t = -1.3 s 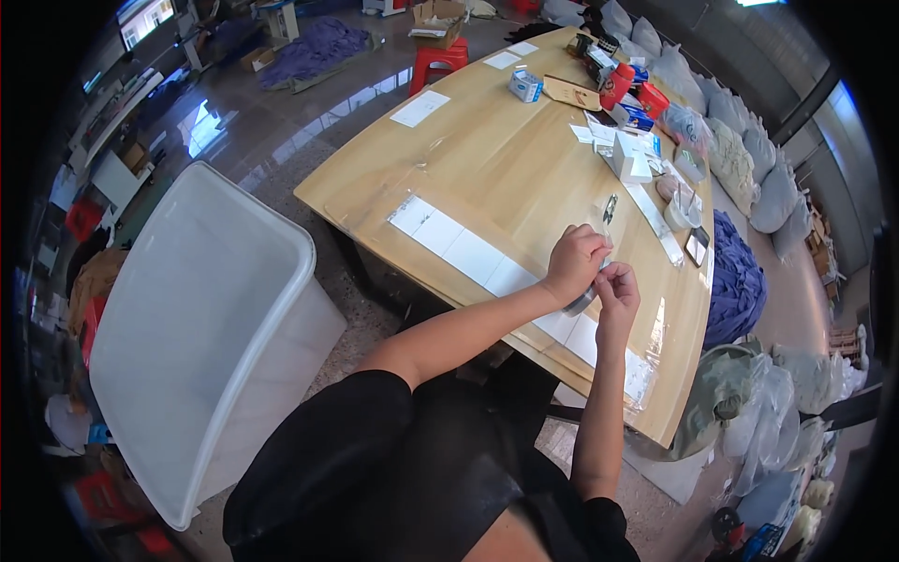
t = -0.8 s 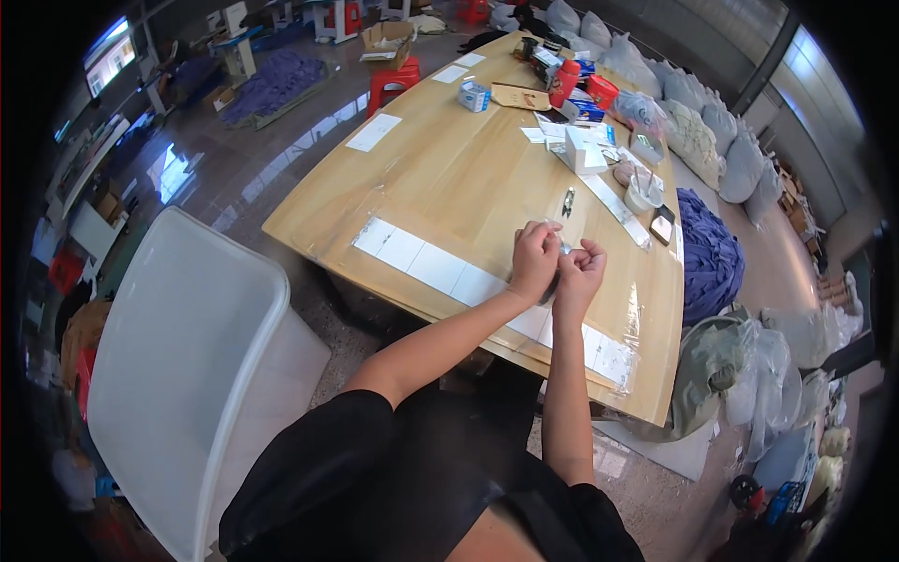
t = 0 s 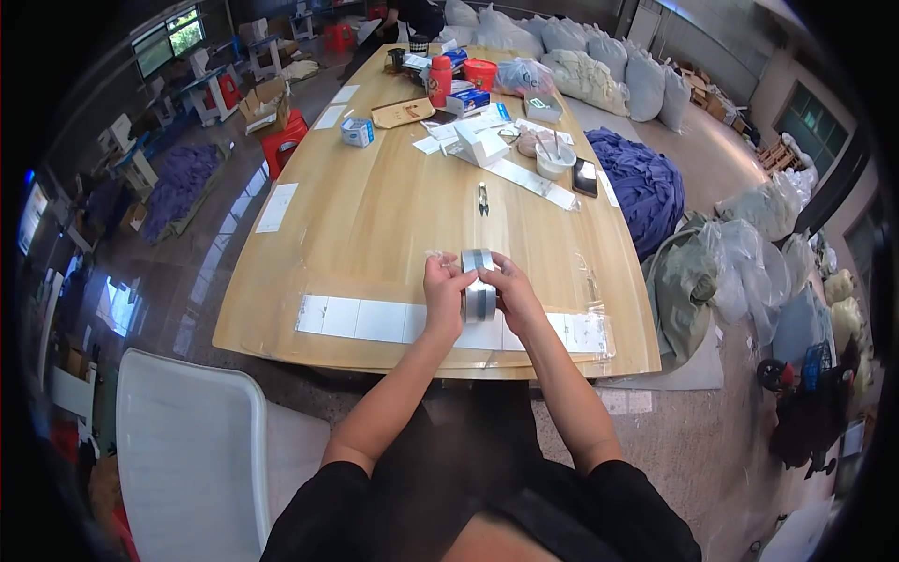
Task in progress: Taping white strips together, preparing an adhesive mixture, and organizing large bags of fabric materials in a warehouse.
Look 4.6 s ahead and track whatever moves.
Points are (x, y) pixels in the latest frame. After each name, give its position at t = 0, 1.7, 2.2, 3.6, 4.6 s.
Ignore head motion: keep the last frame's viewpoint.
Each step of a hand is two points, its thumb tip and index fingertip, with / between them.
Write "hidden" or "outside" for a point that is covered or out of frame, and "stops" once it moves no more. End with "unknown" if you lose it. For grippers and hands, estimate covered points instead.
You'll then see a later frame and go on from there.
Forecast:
gray tape roll: (479, 285) (404, 140) stops
left hand: (473, 269)/(455, 257) (410, 410)/(426, 401) (434, 408)/(423, 378) (623, 287)/(624, 275) (630, 305)/(627, 285)
right hand: (482, 271)/(485, 258) (439, 415)/(438, 410) (602, 535)/(602, 536) (562, 475)/(587, 471) (597, 358)/(594, 364)

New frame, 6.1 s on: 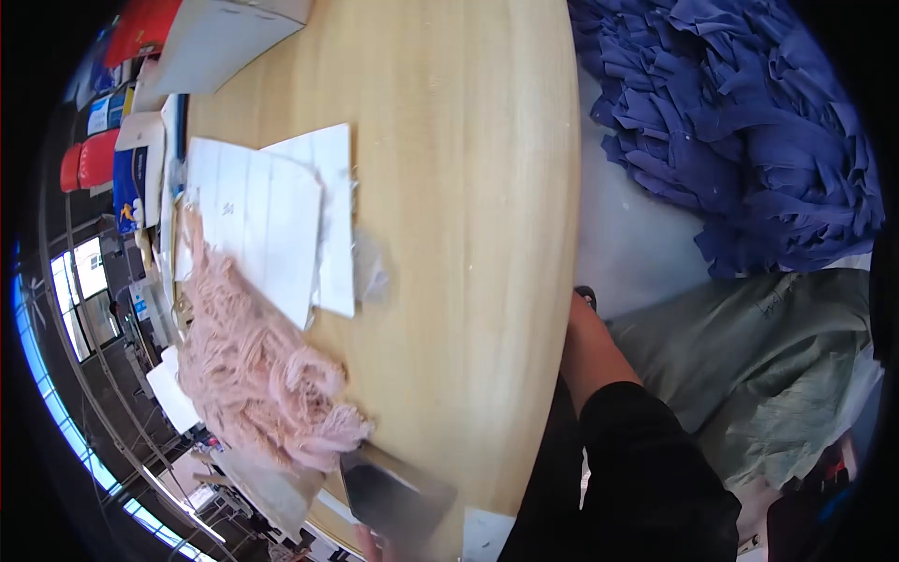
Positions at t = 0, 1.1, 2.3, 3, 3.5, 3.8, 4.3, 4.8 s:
round green lid: hidden outside (321, 503) stops
white mixing cup with sticks: (267, 485) (267, 485) (267, 485) outside outside stops
left hand: (418, 552)/(366, 536) outside outside/(389, 561) outside outside outside outside outside
right hand: (540, 241)/(537, 239) outside (394, 457)/(402, 431) (480, 558)/(477, 543) outside outside outside outside

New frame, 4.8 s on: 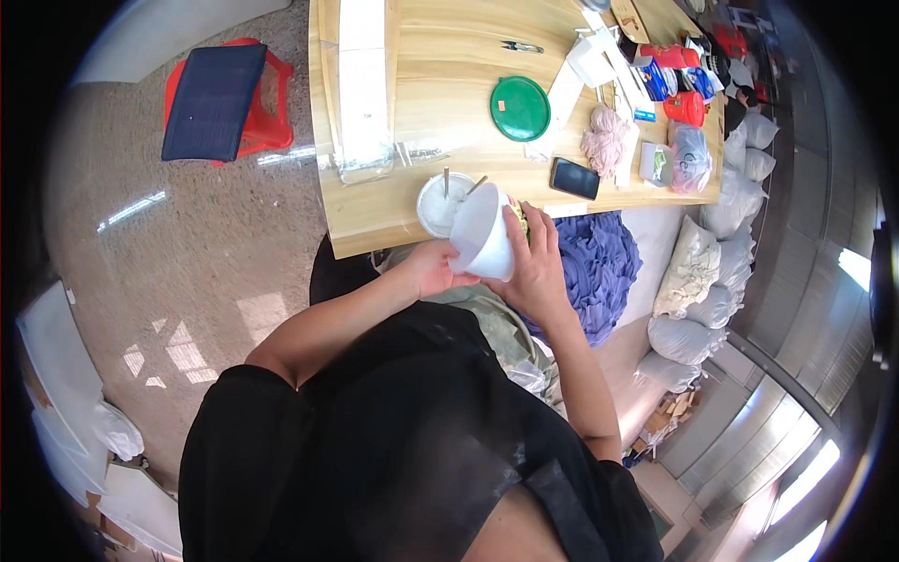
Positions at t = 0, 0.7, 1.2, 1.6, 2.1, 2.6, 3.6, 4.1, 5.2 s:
round green lid: (520, 108) (520, 108) (520, 108) (520, 108) (520, 108) (520, 108) (487, 83) (481, 80) (537, 98)
white glue tub with label: (486, 233) (479, 229) (481, 230) (483, 234) (482, 235) (501, 253) (438, 103) (450, 90) (452, 94)
left hand: (458, 252)/(474, 242) (456, 245)/(471, 233) (460, 237)/(476, 235) (457, 243)/(471, 232) (451, 247)/(460, 231) (461, 263)/(468, 235) (442, 63)/(437, 64) (438, 71)/(437, 66) (450, 88)/(441, 97)
right hand: (493, 276)/(509, 210) (488, 271)/(492, 209) (490, 275)/(495, 215) (493, 281)/(505, 222) (488, 282)/(512, 226) (496, 291)/(544, 254) (459, 128)/(465, 114) (499, 83)/(500, 88) (497, 87)/(491, 84)

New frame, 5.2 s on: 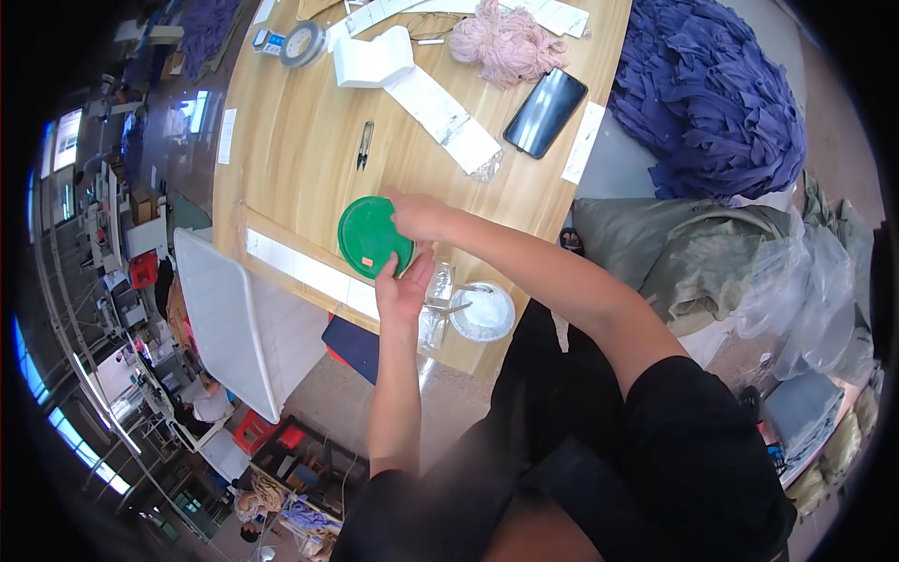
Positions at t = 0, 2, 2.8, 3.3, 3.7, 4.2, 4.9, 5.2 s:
round green lid: (375, 236) (532, 79) (618, 135) hidden hidden hidden hidden hidden
clear blue water bottle: hidden hidden (521, 211) (528, 235) (611, 338) (508, 445) (451, 385) (460, 414)
small blue bottle cap: hidden hidden hidden hidden hidden (525, 461) (554, 353) (564, 304)
left hand: (389, 250)/(403, 245) (508, 282)/(527, 263) (561, 222)/(571, 191) (551, 213)/(573, 192) (593, 390)/(620, 373) (523, 468)/(504, 420) (481, 380)/(447, 356) (491, 392)/(459, 370)
right hand: (389, 216)/(392, 208) (502, 88)/(509, 80) (506, 200)/(497, 202) (526, 245)/(521, 258) (613, 351)/(628, 352) (521, 459)/(556, 444) (452, 403)/(453, 391) (473, 439)/(457, 442)

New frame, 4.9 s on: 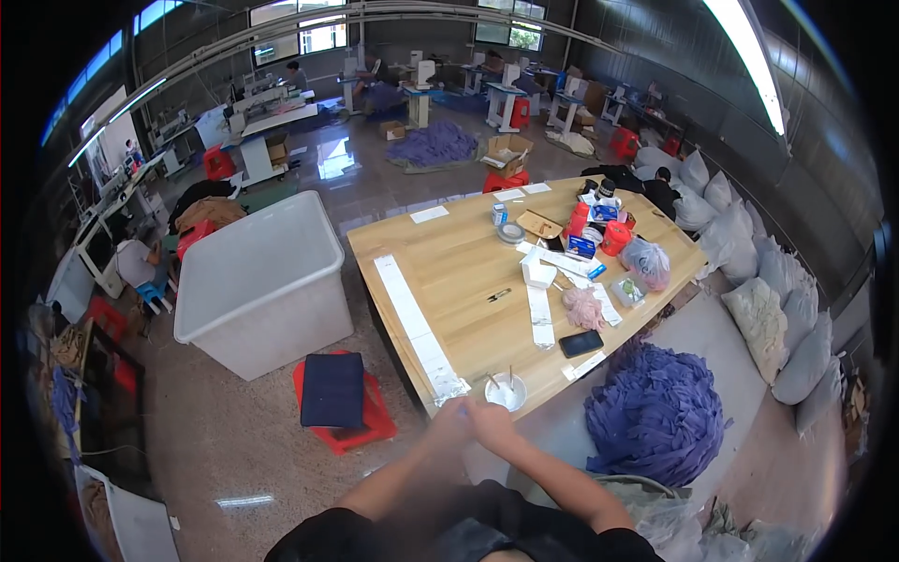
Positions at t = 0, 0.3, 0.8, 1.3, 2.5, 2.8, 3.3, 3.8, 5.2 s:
clear blue water bottle: (464, 413) (461, 429) (471, 425) (456, 422) (519, 468) (523, 467) (524, 466) (522, 464) (468, 417)
small blue bottle cap: (537, 433) (546, 423) (556, 411) (534, 394) stops
left hand: (478, 429)/(469, 401) (479, 440)/(473, 411) (468, 439)/(465, 405) (447, 427)/(450, 398) (511, 436)/(513, 443) (510, 431)/(514, 443) (511, 429)/(515, 443) (512, 427)/(517, 440) (469, 434)/(468, 399)
right hand: (463, 418)/(475, 407) (474, 436)/(464, 430) (549, 417)/(555, 407) (477, 435)/(474, 445) (540, 493)/(535, 504) (544, 492)/(542, 504) (544, 492)/(543, 506) (540, 493)/(539, 505) (538, 405)/(537, 396)

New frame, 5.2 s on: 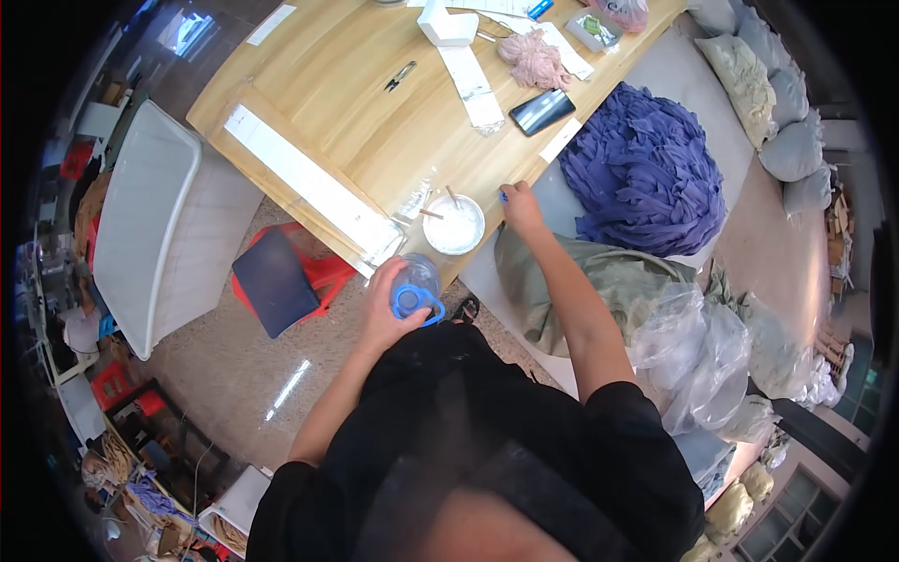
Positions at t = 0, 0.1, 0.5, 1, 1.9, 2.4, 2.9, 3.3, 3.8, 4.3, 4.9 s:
clear blue water bottle: (416, 289) (417, 290) (420, 282) (414, 283) (402, 262) (500, 323) (479, 246) (466, 213) (442, 211) (448, 202) (448, 202)
small blue bottle cap: (503, 195) (503, 205) (440, 275) hidden hidden hidden hidden hidden hidden hidden hidden
left hand: (426, 310)/(406, 264) (427, 309)/(408, 264) (427, 303)/(406, 261) (431, 297)/(409, 256) (402, 288)/(393, 266) (478, 356)/(475, 315) (423, 378)/(419, 338) (419, 369)/(415, 329) (411, 360)/(402, 323) (417, 353)/(420, 315) (536, 394)/(539, 364)
right hand: (507, 204)/(502, 190) (510, 209)/(505, 196) (455, 275)/(448, 252) (419, 309)/(402, 297) (382, 286)/(386, 282) (498, 331)/(507, 324) (488, 255)/(498, 252) (464, 230)/(477, 230) (440, 207)/(451, 209) (459, 318)/(457, 317) (495, 461)/(489, 464)

